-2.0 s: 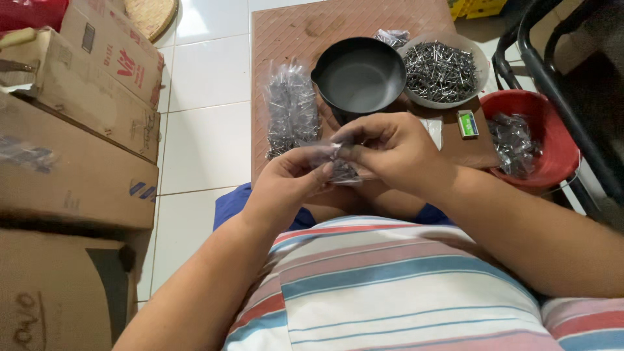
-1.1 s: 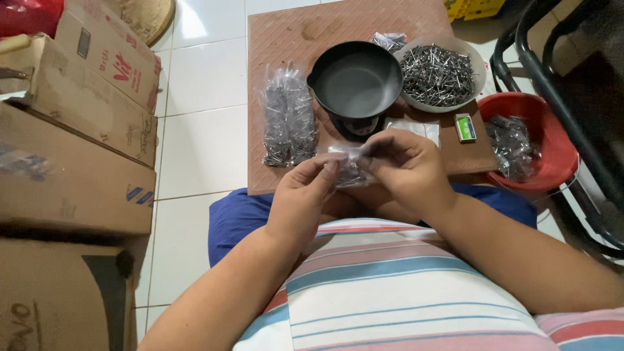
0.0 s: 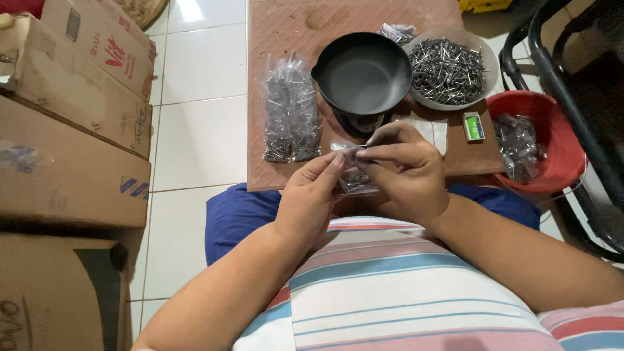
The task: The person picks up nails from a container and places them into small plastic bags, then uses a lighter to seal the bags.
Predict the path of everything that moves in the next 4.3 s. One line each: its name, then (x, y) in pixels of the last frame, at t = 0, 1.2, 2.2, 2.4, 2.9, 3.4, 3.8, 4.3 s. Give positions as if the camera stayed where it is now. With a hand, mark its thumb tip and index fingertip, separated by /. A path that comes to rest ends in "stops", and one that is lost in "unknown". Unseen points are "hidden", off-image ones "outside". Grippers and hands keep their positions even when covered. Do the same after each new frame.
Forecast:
small clear bag of nails: (353, 174) (365, 178) (363, 192) (360, 194) (359, 196) (361, 194) (351, 186) (353, 184)
left hand: (342, 156)/(352, 149) (350, 171)/(354, 162) (361, 176)/(355, 167) (356, 177)/(359, 167) (352, 176)/(361, 167) (352, 170)/(356, 160) (340, 161)/(346, 156) (335, 163)/(346, 161)
right hand: (357, 161)/(362, 151) (365, 161)/(366, 153) (361, 181)/(361, 169) (365, 178)/(359, 169) (366, 180)/(362, 170) (365, 168)/(362, 157) (360, 166)/(353, 158) (367, 167)/(358, 164)

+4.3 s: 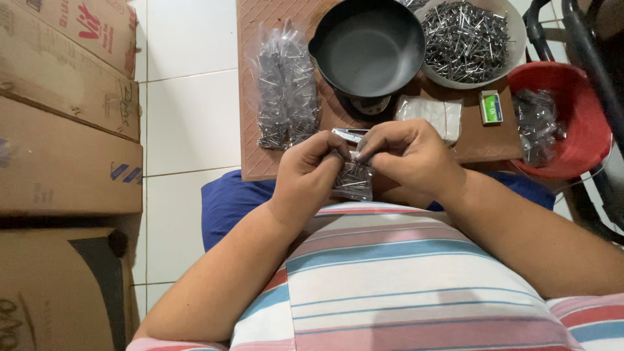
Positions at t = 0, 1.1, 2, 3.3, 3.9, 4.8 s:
small clear bag of nails: (353, 179) (341, 154) (328, 152) (333, 165) (337, 168) (342, 161)
metal stapler with green tip: (351, 136) (351, 136) (371, 112) (381, 141) (378, 141) (377, 134)
left hand: (334, 156)/(345, 156) (330, 145)/(331, 138) (320, 146)/(319, 143) (337, 154)/(338, 151) (365, 178)/(342, 151) (363, 165)/(345, 145)
right hand: (369, 159)/(359, 157) (367, 147)/(362, 138) (368, 127)/(364, 109) (363, 159)/(372, 129) (363, 156)/(370, 127) (358, 147)/(367, 130)

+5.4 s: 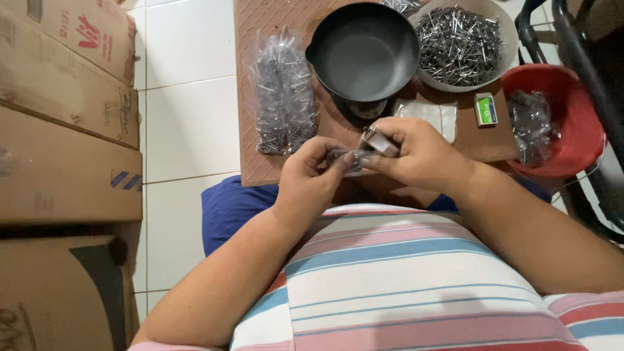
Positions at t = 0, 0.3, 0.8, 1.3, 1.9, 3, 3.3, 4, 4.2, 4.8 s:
small clear bag of nails: (353, 163) (348, 153) outside hidden hidden hidden hidden hidden hidden hidden
metal stapler with green tip: (379, 142) (371, 116) outside outside (333, 136) hidden hidden (357, 143) stops
small clear bag of nails: hidden hidden hidden hidden (266, 137) (304, 142) (328, 155) (338, 159) (339, 153) (345, 151)
left hand: (349, 154)/(346, 147) (340, 139)/(341, 138) (284, 119)/(292, 125) (269, 119)/(273, 124) (267, 136)/(255, 121) (293, 136)/(288, 137) (327, 158)/(318, 129) (333, 146)/(330, 145) (324, 137)/(328, 133) (340, 148)/(340, 135)
right hand: (363, 160)/(370, 154) (360, 146)/(371, 145) outside outside (344, 156)/(334, 141) (318, 141)/(311, 122) (326, 155)/(317, 151) (334, 151)/(340, 124) (349, 134)/(357, 121) (351, 135)/(355, 125)

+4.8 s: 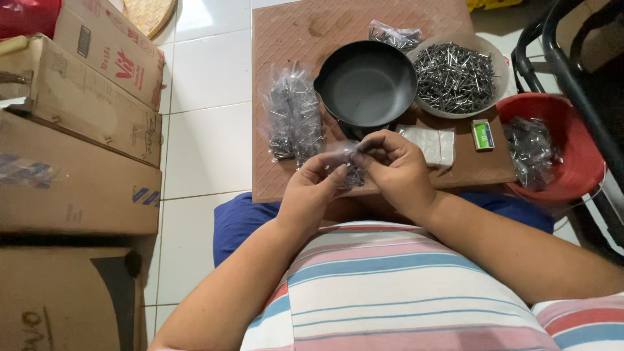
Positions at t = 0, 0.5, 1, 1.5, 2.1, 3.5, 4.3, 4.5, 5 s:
small clear bag of nails: (348, 170) (347, 175) (343, 180) (344, 186) (344, 184) (345, 178) (349, 184) (349, 184) (355, 182)
left hand: (344, 167)/(344, 156) (338, 164)/(340, 162) (337, 159)/(342, 158) (342, 162)/(346, 166) (340, 160)/(344, 164) (331, 158)/(345, 155) (334, 161)/(344, 159) (338, 163)/(344, 159) (347, 170)/(348, 158)
right hand: (354, 155)/(358, 147) (349, 161)/(354, 150) (347, 165)/(348, 159) (349, 177)/(346, 162) (348, 169)/(351, 159) (358, 155)/(363, 145) (353, 171)/(352, 164) (353, 170)/(352, 163) (354, 164)/(363, 159)

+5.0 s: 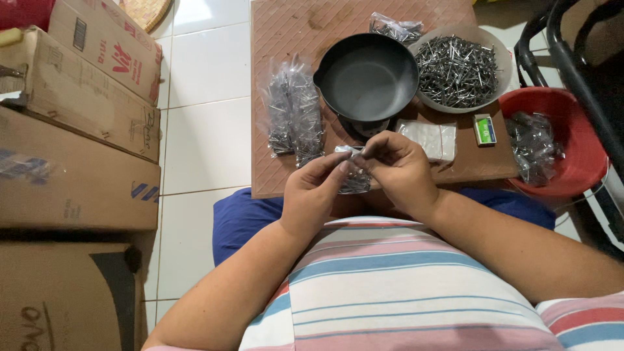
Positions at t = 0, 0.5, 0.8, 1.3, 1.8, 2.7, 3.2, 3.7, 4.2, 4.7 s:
small clear bag of nails: (354, 176) (355, 177) (359, 177) (357, 178) (355, 188) (353, 186) (350, 191) (351, 190) (352, 190) (347, 178)
left hand: (345, 164)/(347, 152) (348, 166)/(344, 160) (349, 173)/(352, 162) (348, 169)/(343, 155) (342, 171)/(346, 164) (342, 172)/(345, 164) (335, 173)/(344, 170) (330, 177)/(344, 175) (333, 178)/(347, 179) (341, 162)/(342, 160)
right hand: (353, 158)/(362, 154) (357, 159)/(357, 151) (357, 158)/(358, 152) (358, 168)/(355, 154) (356, 169)/(349, 163) (356, 170)/(348, 160) (358, 175)/(352, 171) (363, 176)/(351, 171) (353, 180)/(350, 169) (353, 164)/(355, 153)

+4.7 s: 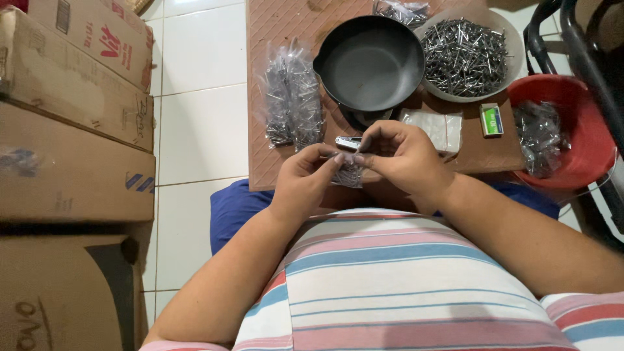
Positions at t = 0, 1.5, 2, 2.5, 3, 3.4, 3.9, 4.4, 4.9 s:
metal stapler with green tip: (350, 142) (378, 125) (369, 156) (368, 157) (367, 157) (367, 156) (364, 153) (365, 148) outside
small clear bag of nails: (348, 171) (329, 165) (328, 172) (327, 178) (333, 178) (336, 178) (339, 175) (348, 167) (402, 4)
left hand: (342, 154)/(342, 152) (318, 156)/(316, 152) (330, 164)/(328, 160) (336, 168)/(334, 164) (358, 190)/(338, 159) (359, 185)/(340, 161) (356, 179)/(341, 157) (341, 159)/(340, 154) (311, 140)/(317, 134)
right hand: (354, 156)/(357, 145) (368, 143)/(367, 117) (354, 177)/(357, 145) (357, 176)/(357, 147) (357, 174)/(356, 149) (355, 174)/(356, 149) (352, 174)/(353, 153) (357, 165)/(358, 151) outside/(427, 2)

